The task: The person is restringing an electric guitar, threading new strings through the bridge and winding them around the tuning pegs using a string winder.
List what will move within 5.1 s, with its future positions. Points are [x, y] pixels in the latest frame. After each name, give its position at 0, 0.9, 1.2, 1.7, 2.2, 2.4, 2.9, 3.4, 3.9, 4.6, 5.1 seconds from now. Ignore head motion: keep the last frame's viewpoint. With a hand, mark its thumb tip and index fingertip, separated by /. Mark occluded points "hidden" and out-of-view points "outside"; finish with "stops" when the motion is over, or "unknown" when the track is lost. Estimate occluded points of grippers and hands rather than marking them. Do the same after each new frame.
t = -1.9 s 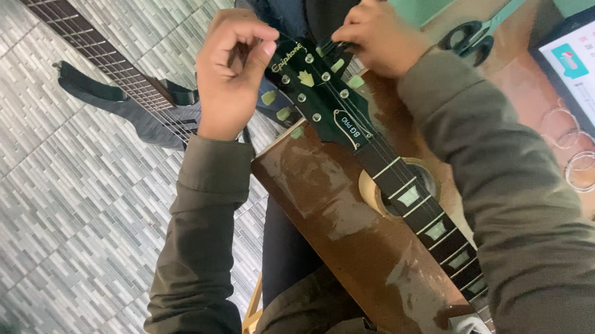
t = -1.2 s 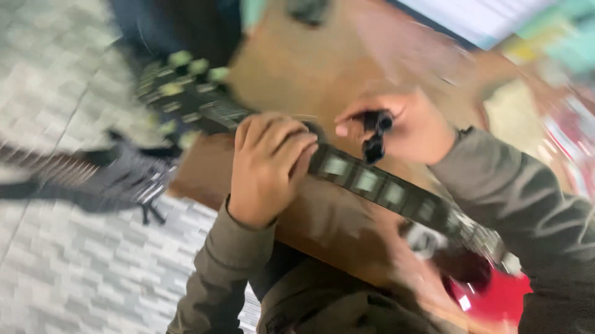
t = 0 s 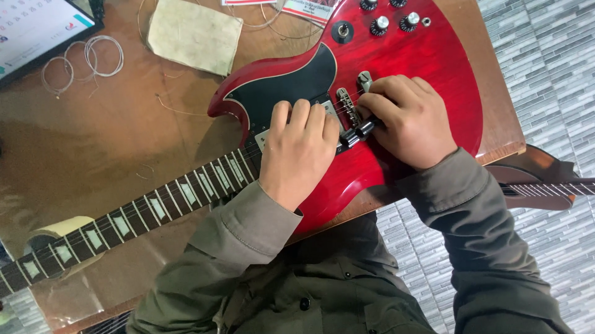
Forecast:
black string winder: [361, 131] [364, 136] [365, 136] [350, 158] [255, 205] [199, 230] [84, 283] [5, 164] [60, 119] [55, 123] [55, 123]
metal guitar string: [58, 74] [58, 74] [58, 74] [58, 74] [58, 74] [58, 74] [58, 74] [58, 74] [58, 74] [41, 134] [21, 206]
left hand: [325, 130]/[327, 120] [337, 109]/[339, 101] [335, 110]/[340, 106] [291, 179]/[278, 147] [161, 233]/[125, 209] [111, 255]/[72, 236] [14, 306]/outside outside outside [25, 270]/[25, 264] [0, 282]/outside
right hand: [361, 104]/[363, 101] [376, 104]/[362, 101] [365, 103]/[364, 100] [368, 152]/[333, 121] [270, 195]/[225, 174] [213, 213]/[167, 202] [100, 264]/[55, 267] [3, 176]/[28, 150] [67, 116]/[59, 103] [82, 84]/[81, 80] outside/[22, 194]

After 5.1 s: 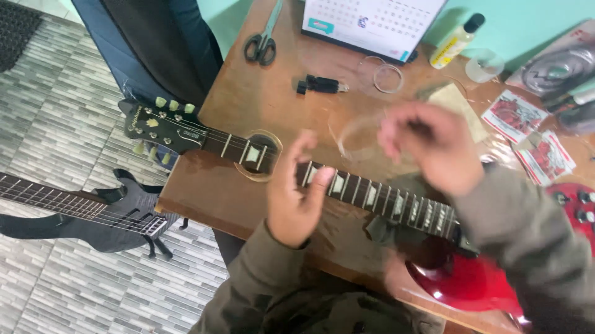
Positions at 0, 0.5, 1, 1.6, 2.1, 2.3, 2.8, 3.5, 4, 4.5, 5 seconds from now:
metal guitar string: [364, 137] [494, 265] [536, 289] [529, 267] [510, 262] [507, 263] [510, 274] [492, 264] [505, 274] [515, 270] [510, 270]
left hand: [327, 169]/[310, 134] [477, 252]/[487, 231] [536, 291]/[558, 293] [522, 244]/[532, 256] [512, 250]/[533, 250] [500, 248]/[501, 245] [522, 260]/[512, 282] [494, 266]/[479, 257] [516, 251]/[498, 268] [523, 255]/[521, 246] [508, 260]/[533, 260]
right hand: [386, 127]/[385, 136] [534, 280]/[535, 261] [562, 291]/[565, 280] [555, 278]/[551, 267] [526, 263]/[526, 251] [530, 266]/[537, 250] [535, 273]/[535, 268] [519, 269]/[518, 266] [532, 274]/[538, 267] [533, 271]/[537, 262] [524, 264]/[530, 267]

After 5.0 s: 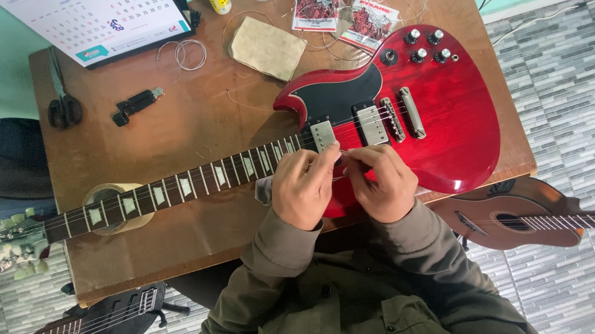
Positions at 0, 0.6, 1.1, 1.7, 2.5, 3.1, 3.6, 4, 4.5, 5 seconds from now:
metal guitar string: [338, 164] [328, 173] [330, 169] [328, 165] [320, 174] [323, 172] [340, 167] [338, 165] [333, 161] [333, 175]
left hand: [332, 157]/[340, 146] [328, 164]/[327, 174] [334, 153]/[330, 155] [333, 156]/[325, 155] [313, 152]/[314, 148] [318, 143]/[320, 146] [315, 163]/[321, 147] [318, 164]/[312, 136] [304, 157]/[284, 143] [310, 170]/[307, 136]
right hand: [349, 150]/[347, 152] [344, 164]/[332, 165] [348, 164]/[335, 162] [340, 160]/[330, 162] [347, 149]/[349, 148] [340, 162]/[335, 146] [362, 155]/[365, 143] [377, 144]/[378, 128] [363, 162]/[356, 155] [343, 181]/[339, 168]

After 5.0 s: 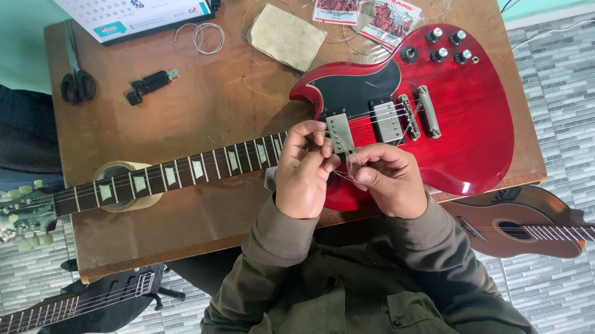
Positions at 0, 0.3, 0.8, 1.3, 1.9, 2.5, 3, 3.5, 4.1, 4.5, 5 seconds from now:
metal guitar string: [346, 165] [347, 156] [367, 147] [383, 143] [401, 114] [375, 84] [403, 78] [485, 133] [494, 130] [487, 137] [481, 123]
left hand: [323, 159]/[323, 124] [333, 162]/[340, 118] [354, 151]/[359, 147] [327, 145]/[338, 154] [259, 130]/[263, 130] [207, 121]/[216, 114] [365, 100]/[386, 100] [476, 161]/[474, 168] [443, 156]/[449, 137] [419, 145]/[425, 146] [416, 131]/[422, 135]
right hand: [356, 172]/[352, 158] [346, 171]/[349, 163] [366, 136]/[370, 133] [409, 122]/[391, 124] [576, 102]/[549, 87] [580, 108]/[585, 105] [588, 117]/[584, 118] [514, 123]/[489, 116] [425, 153]/[423, 149] [431, 156]/[424, 146] [438, 144]/[432, 139]

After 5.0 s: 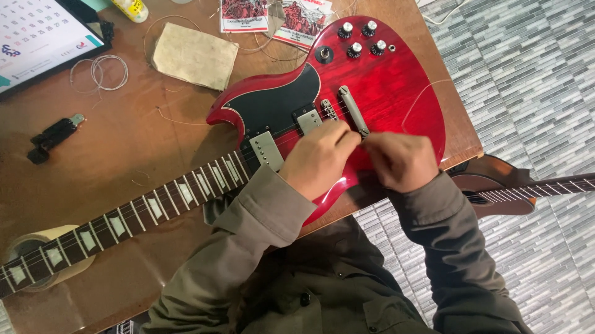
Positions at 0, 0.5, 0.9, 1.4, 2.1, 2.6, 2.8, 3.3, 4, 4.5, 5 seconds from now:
metal guitar string: [404, 121] [368, 112] [368, 111] [367, 112] [366, 112] [362, 112] [362, 111] [359, 114] [347, 116] [332, 118] [350, 113]
left hand: [345, 139]/[352, 142] [336, 130]/[337, 117] [337, 132]/[338, 118] [338, 132]/[338, 118] [337, 131]/[338, 117] [336, 131]/[338, 117] [337, 131]/[338, 117] [342, 123]/[340, 115] [317, 121]/[317, 121] [308, 116]/[307, 93] [318, 98]/[326, 108]
right hand: [370, 147]/[364, 144] [376, 118]/[373, 109] [375, 114]/[370, 106] [376, 114]/[370, 106] [375, 111]/[369, 110] [367, 109]/[364, 110] [366, 109]/[361, 107] [364, 112]/[364, 105] [368, 113]/[365, 109] [345, 114]/[341, 113] [366, 111]/[362, 100]

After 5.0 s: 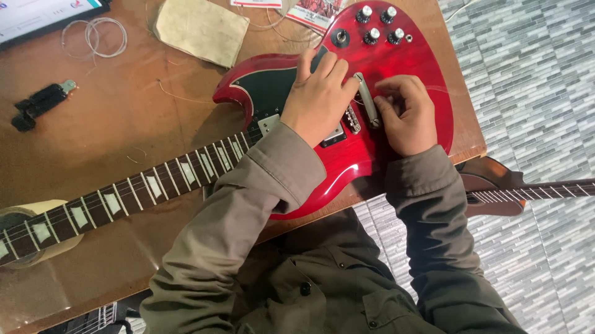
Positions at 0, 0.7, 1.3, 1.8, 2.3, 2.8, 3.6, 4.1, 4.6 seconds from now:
metal guitar string: [364, 100] [336, 107] [361, 94] [353, 101] [340, 93] [254, 77] [200, 127] [160, 160] [51, 214]
left hand: [334, 82]/[341, 94] [273, 77]/[286, 92] [343, 84]/[354, 79] [362, 118]/[368, 107] [327, 80]/[321, 45] [296, 82]/[314, 79] [108, 126]/[121, 138] outside unknown
right hand: [380, 100]/[378, 88] [354, 106]/[352, 104] [369, 82]/[367, 64] [352, 94]/[349, 94] [348, 99]/[348, 98] [342, 113]/[342, 100] [308, 123]/[296, 116] [297, 131]/[284, 131] [170, 176]/[158, 183]

